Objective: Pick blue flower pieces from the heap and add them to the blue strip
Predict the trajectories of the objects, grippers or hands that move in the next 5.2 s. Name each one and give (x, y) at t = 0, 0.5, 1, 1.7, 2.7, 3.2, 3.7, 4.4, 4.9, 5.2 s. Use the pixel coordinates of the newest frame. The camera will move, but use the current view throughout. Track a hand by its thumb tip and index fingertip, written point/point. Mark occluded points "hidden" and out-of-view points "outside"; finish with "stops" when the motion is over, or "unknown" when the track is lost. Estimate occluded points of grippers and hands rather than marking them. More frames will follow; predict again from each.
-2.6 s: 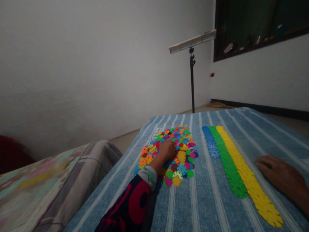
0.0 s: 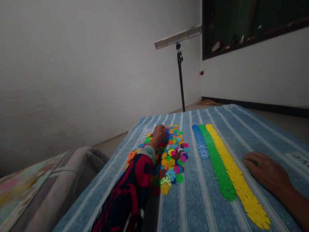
blue flower piece: hidden hidden hidden hidden (188, 151) (178, 146) stops
left hand: (164, 130)/(166, 131) (171, 135)/(170, 135) unknown

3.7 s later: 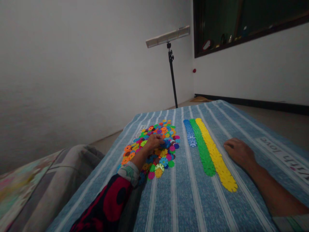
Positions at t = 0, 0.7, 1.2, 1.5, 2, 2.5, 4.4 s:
blue flower piece: (169, 138) (169, 138) (169, 138) (169, 138) (171, 136) (194, 144) (194, 149)
left hand: (164, 143)/(162, 142) (169, 135)/(168, 134) (167, 135)/(165, 134) unknown

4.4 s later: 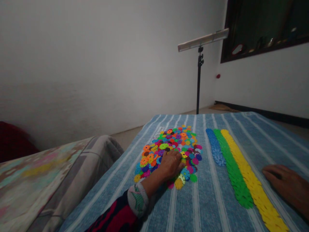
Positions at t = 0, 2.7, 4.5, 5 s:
left hand: (184, 166)/(182, 162) (180, 138)/(179, 137) (181, 151)/(182, 149) (168, 158)/(170, 157)

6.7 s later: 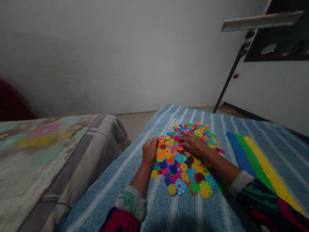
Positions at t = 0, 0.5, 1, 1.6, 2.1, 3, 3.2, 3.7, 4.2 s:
right hand: (183, 143)/(182, 143) (182, 139)/(182, 141) (183, 143)/(182, 144) (192, 142)/(191, 143) (197, 149)/(193, 142) (193, 143)/(189, 142) (186, 150)/(186, 151) (184, 152)/(185, 154) (189, 147)/(189, 150)

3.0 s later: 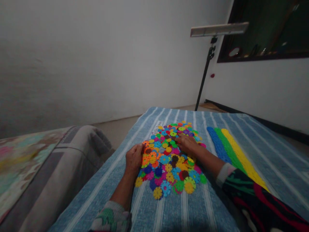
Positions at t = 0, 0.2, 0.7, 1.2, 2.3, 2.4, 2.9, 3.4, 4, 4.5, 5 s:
blue flower piece: hidden hidden hidden hidden hidden hidden hidden (171, 152) (214, 149) (227, 160) (230, 167)
right hand: (178, 144)/(175, 143) (171, 152)/(172, 153) (169, 154)/(171, 156) (174, 148)/(174, 151) (170, 155)/(171, 155) (172, 153)/(174, 154) (169, 158)/(171, 154) (175, 149)/(174, 151) (218, 144)/(218, 145) (229, 156)/(228, 158) unknown

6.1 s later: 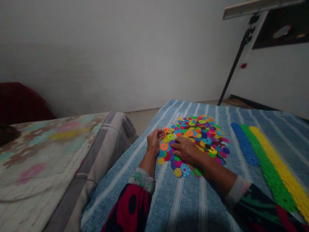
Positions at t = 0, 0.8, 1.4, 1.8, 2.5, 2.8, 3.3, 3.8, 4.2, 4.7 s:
blue flower piece: hidden hidden hidden (191, 159) (191, 159) (189, 159) (225, 150) (254, 157) (252, 158) (255, 163)
right hand: (173, 153)/(172, 150) (184, 155)/(185, 157) (181, 172)/(181, 168) (194, 163)/(194, 159) (191, 162)/(194, 160) (192, 161)/(190, 158) (229, 150)/(227, 152) (257, 154)/(254, 157) (255, 154)/(251, 155) (188, 156)/(189, 159)

